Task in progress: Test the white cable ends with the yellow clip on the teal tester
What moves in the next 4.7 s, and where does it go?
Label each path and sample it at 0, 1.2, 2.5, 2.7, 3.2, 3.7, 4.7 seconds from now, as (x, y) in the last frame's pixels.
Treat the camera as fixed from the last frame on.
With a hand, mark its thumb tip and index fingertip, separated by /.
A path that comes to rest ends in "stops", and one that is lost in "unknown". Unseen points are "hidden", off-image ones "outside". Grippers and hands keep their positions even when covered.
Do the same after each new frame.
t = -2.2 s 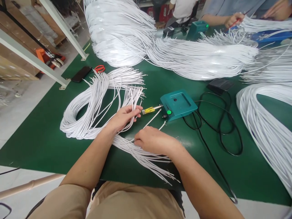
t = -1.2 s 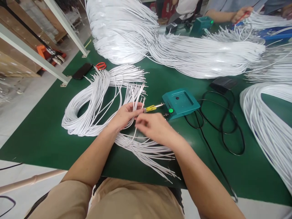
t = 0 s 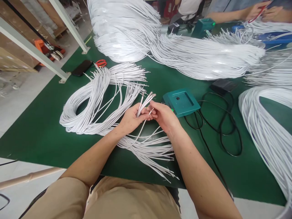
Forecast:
bunch of white cables: (141, 108) (138, 106) (139, 107) (136, 106) (134, 102) (141, 105) (139, 106)
white cable: (146, 120) (140, 118) (142, 121) (141, 120) (140, 113) hidden hidden
white cable: hidden hidden hidden hidden hidden (147, 108) (144, 118)
left hand: (150, 115)/(143, 114) (145, 110)/(146, 103) (145, 116)/(144, 109) (143, 115)/(142, 106) (142, 108)/(142, 105) (146, 113)/(148, 110) (149, 115)/(143, 110)
right hand: (151, 99)/(150, 109) (149, 107)/(147, 111) (166, 98)/(170, 87) (166, 98)/(170, 87) (135, 129)/(136, 132) (151, 102)/(150, 105) (148, 101)/(149, 106)

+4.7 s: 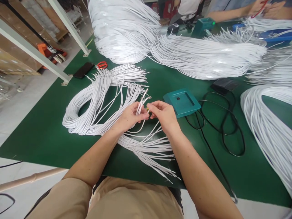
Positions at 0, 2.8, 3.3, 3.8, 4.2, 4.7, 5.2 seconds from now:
bunch of white cables: (140, 107) (137, 102) (136, 100) (134, 100) (134, 100) (139, 105) (141, 107)
white cable: (145, 119) (142, 114) (141, 113) (140, 112) (140, 113) (143, 115) (145, 117)
left hand: (150, 115)/(144, 111) (146, 108)/(140, 108) (145, 107)/(139, 106) (145, 106)/(139, 105) (144, 106)/(137, 105) (147, 112)/(142, 109) (150, 114)/(145, 112)
right hand: (148, 102)/(150, 106) (183, 69)/(163, 66) (165, 80)/(149, 80) unknown

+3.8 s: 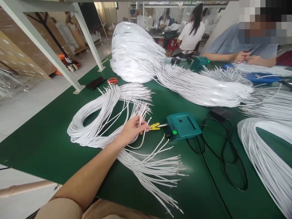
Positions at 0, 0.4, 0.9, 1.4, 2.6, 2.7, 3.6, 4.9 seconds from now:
bunch of white cables: (141, 118) (141, 118) (144, 123) (147, 125) (146, 126) (146, 126) (145, 125) (140, 122)
white cable: (146, 130) (145, 131) (148, 133) (150, 135) (146, 137) stops
left hand: (150, 125)/(144, 123) (150, 125)/(143, 123) (152, 131)/(147, 127) (154, 133)/(149, 131) (152, 131)/(156, 123) (152, 132)/(156, 124) (151, 131)/(155, 123) (148, 132)/(147, 123)

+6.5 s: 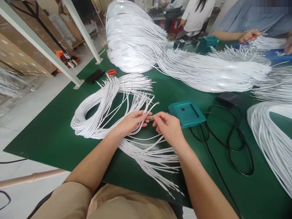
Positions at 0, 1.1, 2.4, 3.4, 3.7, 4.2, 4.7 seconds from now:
bunch of white cables: (145, 113) (143, 114) (143, 115) (140, 114) (143, 116) (141, 114) (138, 110)
white cable: (146, 119) (149, 124) (147, 126) (147, 127) (148, 128) (146, 128) (148, 122)
left hand: (149, 115)/(151, 114) (153, 120)/(145, 119) (151, 119)/(148, 117) (149, 122)/(149, 114) (150, 123)/(149, 116) (148, 122)/(148, 115) (148, 117)/(148, 113)
right hand: (153, 117)/(152, 123) (154, 114)/(151, 117) (154, 113)/(152, 115) (163, 116)/(159, 118) (161, 115)/(159, 117) (170, 109)/(174, 100) (140, 139)/(142, 143)

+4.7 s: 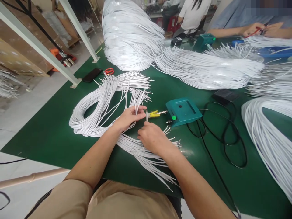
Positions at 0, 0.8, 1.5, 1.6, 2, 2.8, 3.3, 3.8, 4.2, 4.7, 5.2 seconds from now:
bunch of white cables: (136, 108) (147, 112) (145, 113) (146, 114) (145, 112) (140, 112) (138, 113) (142, 116) (139, 114) (135, 112) (143, 118)
left hand: (146, 114)/(146, 110) (152, 116)/(151, 111) (152, 119)/(149, 110) (152, 119)/(150, 109) (151, 117)/(151, 104) (149, 115)/(149, 109) (147, 119)/(147, 111) (149, 121)/(147, 114) (147, 120)/(145, 113) (146, 114)/(147, 110) (152, 122)/(153, 123)
right hand: (138, 136)/(141, 140) (152, 111)/(153, 116) (156, 107)/(151, 113) (154, 108)/(152, 115) (155, 109)/(151, 112) (154, 112)/(152, 112) (160, 112)/(158, 115) (160, 112)/(158, 113) (168, 106)/(171, 98) (140, 138)/(139, 139) (151, 114)/(152, 115)

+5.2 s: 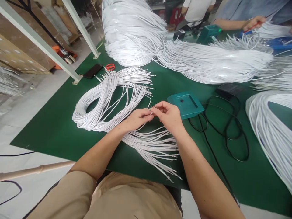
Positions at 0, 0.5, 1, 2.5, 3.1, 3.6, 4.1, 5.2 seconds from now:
bunch of white cables: (145, 112) (144, 109) (145, 110) (141, 112) (141, 113) (139, 112) (138, 111) (129, 104)
looped bundle of white cables: (103, 99) (103, 99) (103, 99) (103, 99) (103, 99) (103, 99) (103, 99) (96, 102)
white cable: (148, 117) (150, 113) (150, 117) (147, 117) (148, 118) (145, 119) (148, 129) hidden
left hand: (154, 116)/(155, 117) (153, 110)/(149, 104) (154, 113)/(147, 110) (149, 114)/(148, 107) (150, 116)/(149, 109) (147, 114)/(147, 106) (147, 113)/(147, 109) (101, 99)/(98, 98)
right hand: (152, 108)/(154, 109) (154, 105)/(153, 108) (156, 102)/(155, 110) (159, 109)/(157, 110) (161, 106)/(159, 106) (167, 101)/(169, 94) (143, 133)/(142, 137) (128, 153)/(136, 139)

